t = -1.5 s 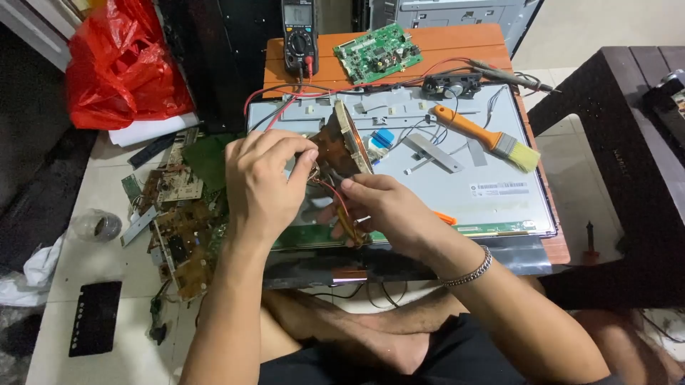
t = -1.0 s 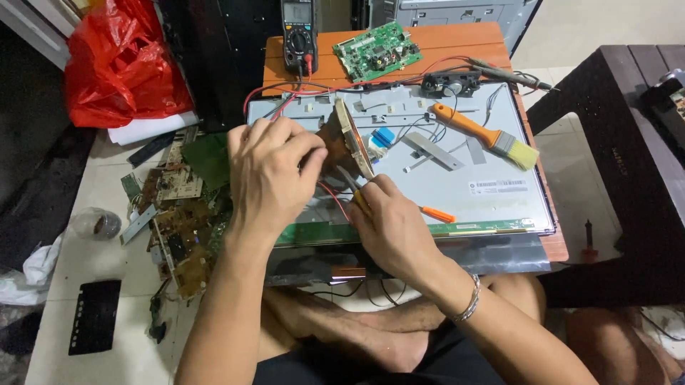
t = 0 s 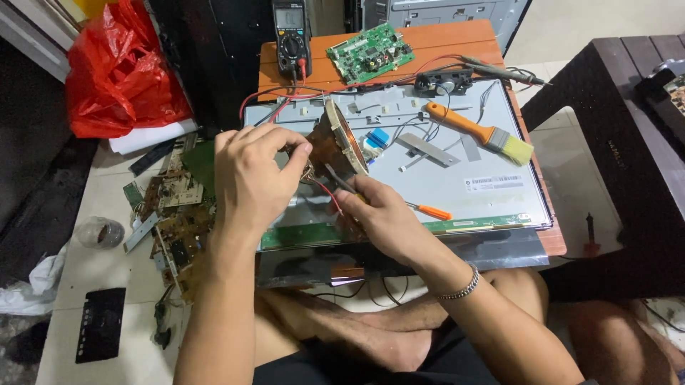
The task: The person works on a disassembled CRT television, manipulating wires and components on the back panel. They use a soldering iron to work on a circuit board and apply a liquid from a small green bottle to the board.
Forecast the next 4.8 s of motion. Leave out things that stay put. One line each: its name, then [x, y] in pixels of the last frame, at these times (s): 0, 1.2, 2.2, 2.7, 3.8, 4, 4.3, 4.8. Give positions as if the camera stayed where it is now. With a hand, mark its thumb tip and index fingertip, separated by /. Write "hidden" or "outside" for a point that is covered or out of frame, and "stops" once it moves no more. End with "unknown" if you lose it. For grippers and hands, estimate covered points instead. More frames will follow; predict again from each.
yellow-handled cutting pliers: [349, 196] [337, 214] [320, 212] [315, 201] [462, 165] [461, 171] stops
short thin copper wire piece: hidden hidden hidden hidden [321, 174] [378, 199] [412, 213] [391, 190]
left hand: [306, 145]/[306, 148] [301, 146]/[302, 151] [301, 148]/[298, 149] [300, 148]/[299, 150] [309, 156]/[315, 165] [375, 188]/[376, 189] [411, 205]/[410, 209] [388, 192]/[383, 178]
right hand: [339, 193]/[334, 207] [337, 185]/[325, 200] [324, 181]/[312, 197] [321, 176]/[304, 200] [456, 176]/[459, 165] [451, 173]/[453, 154] [405, 220]/[400, 211] [426, 188]/[427, 186]

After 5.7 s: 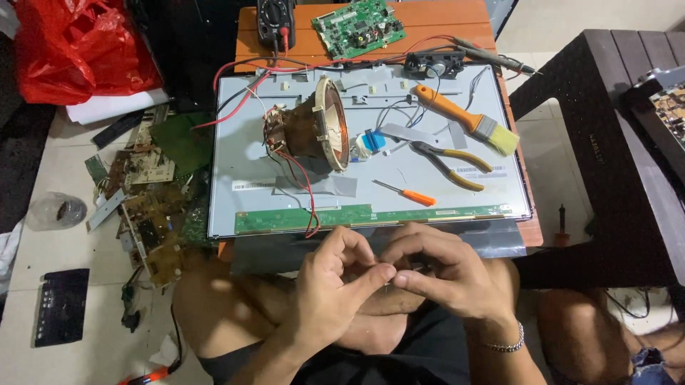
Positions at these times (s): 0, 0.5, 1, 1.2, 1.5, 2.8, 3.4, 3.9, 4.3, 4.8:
flat grey metal blade: [409, 134] [409, 134] [409, 134] [409, 134] [409, 134] [392, 206] [381, 212] [443, 165] [435, 168] [425, 171]
short thin copper wire piece: [390, 274] [384, 260] [377, 264] [330, 258] hidden hidden hidden hidden hidden hidden
left hand: [392, 268]/[369, 265] [385, 266]/[381, 258] [362, 263]/[362, 265] [321, 232]/[321, 232] [302, 220]/[301, 223] [350, 219]/[349, 226] [351, 216]/[350, 220] [392, 181]/[388, 185] [390, 180]/[387, 183] [397, 175]/[394, 183]
right hand: [395, 280]/[385, 264] [388, 262]/[391, 262] [390, 262]/[393, 258] [466, 344]/[475, 351] outside [416, 219]/[403, 204] [400, 227]/[388, 214] [460, 177]/[454, 161] [450, 185]/[449, 178] [441, 182]/[434, 174]

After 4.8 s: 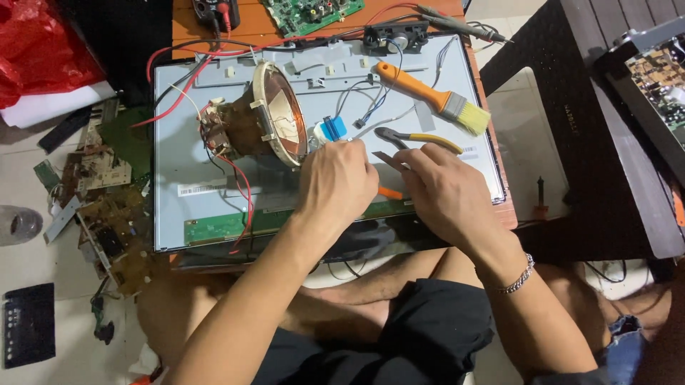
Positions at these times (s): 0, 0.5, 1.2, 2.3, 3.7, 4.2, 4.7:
flat grey metal blade: [389, 160] [384, 163] [387, 162] [378, 155] [378, 152] [376, 149] [372, 156]
right hand: [407, 171]/[399, 162] [404, 172]/[398, 171] [402, 172]/[408, 173] [392, 161]/[397, 163] [391, 156]/[397, 159] [388, 153]/[395, 156] [384, 160]/[392, 164]

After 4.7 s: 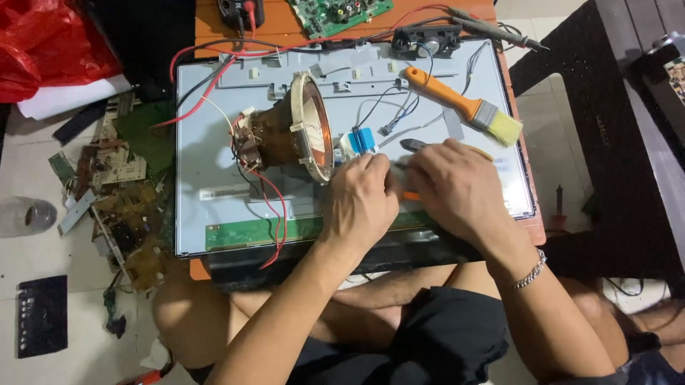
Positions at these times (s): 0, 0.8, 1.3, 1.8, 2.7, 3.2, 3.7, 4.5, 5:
flat grey metal blade: [400, 166] [407, 159] [406, 161] [407, 159] [407, 155] [413, 159] [405, 168] stops
left hand: [382, 178]/[383, 185] [383, 177]/[383, 186] [385, 176]/[383, 185] [384, 177]/[385, 181] [383, 176]/[382, 183] [384, 174]/[386, 182] [384, 176]/[384, 184] [382, 177]/[384, 182] [390, 174]/[391, 170]
right hand: [411, 169]/[419, 173] [418, 161]/[427, 169] [417, 170]/[423, 169] [420, 164]/[420, 167] [419, 161]/[424, 160] [423, 165]/[427, 165] [414, 172]/[421, 172] stops

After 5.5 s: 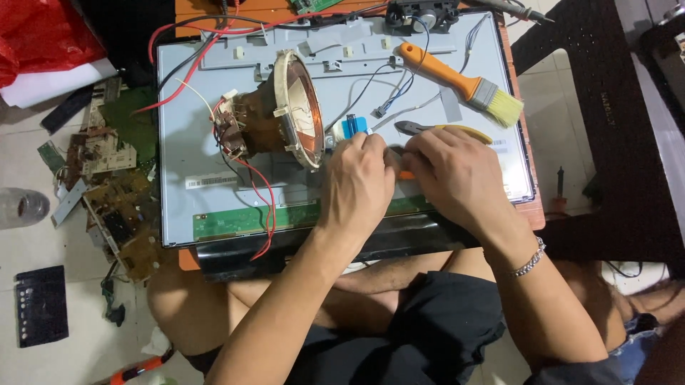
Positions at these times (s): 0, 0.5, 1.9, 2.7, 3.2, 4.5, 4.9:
left hand: [383, 157]/[381, 155] [381, 160]/[380, 159] [372, 154]/[380, 151] [372, 169]/[375, 150] [373, 168]/[375, 150] [369, 160]/[368, 146] [368, 156]/[365, 143]

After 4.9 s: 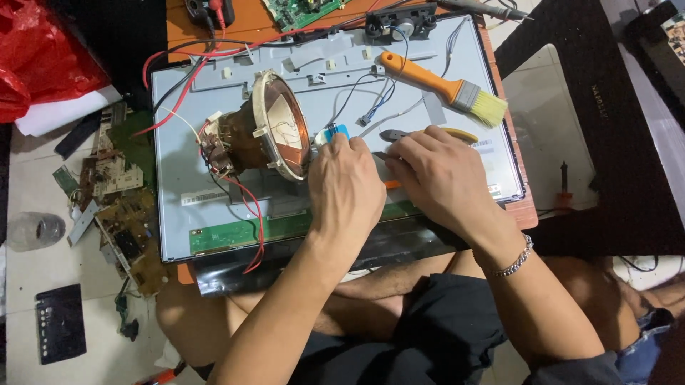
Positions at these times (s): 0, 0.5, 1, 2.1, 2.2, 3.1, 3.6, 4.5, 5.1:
left hand: [355, 164]/[352, 151] [353, 163]/[353, 152] [353, 171]/[358, 166] [353, 176]/[355, 158] stops

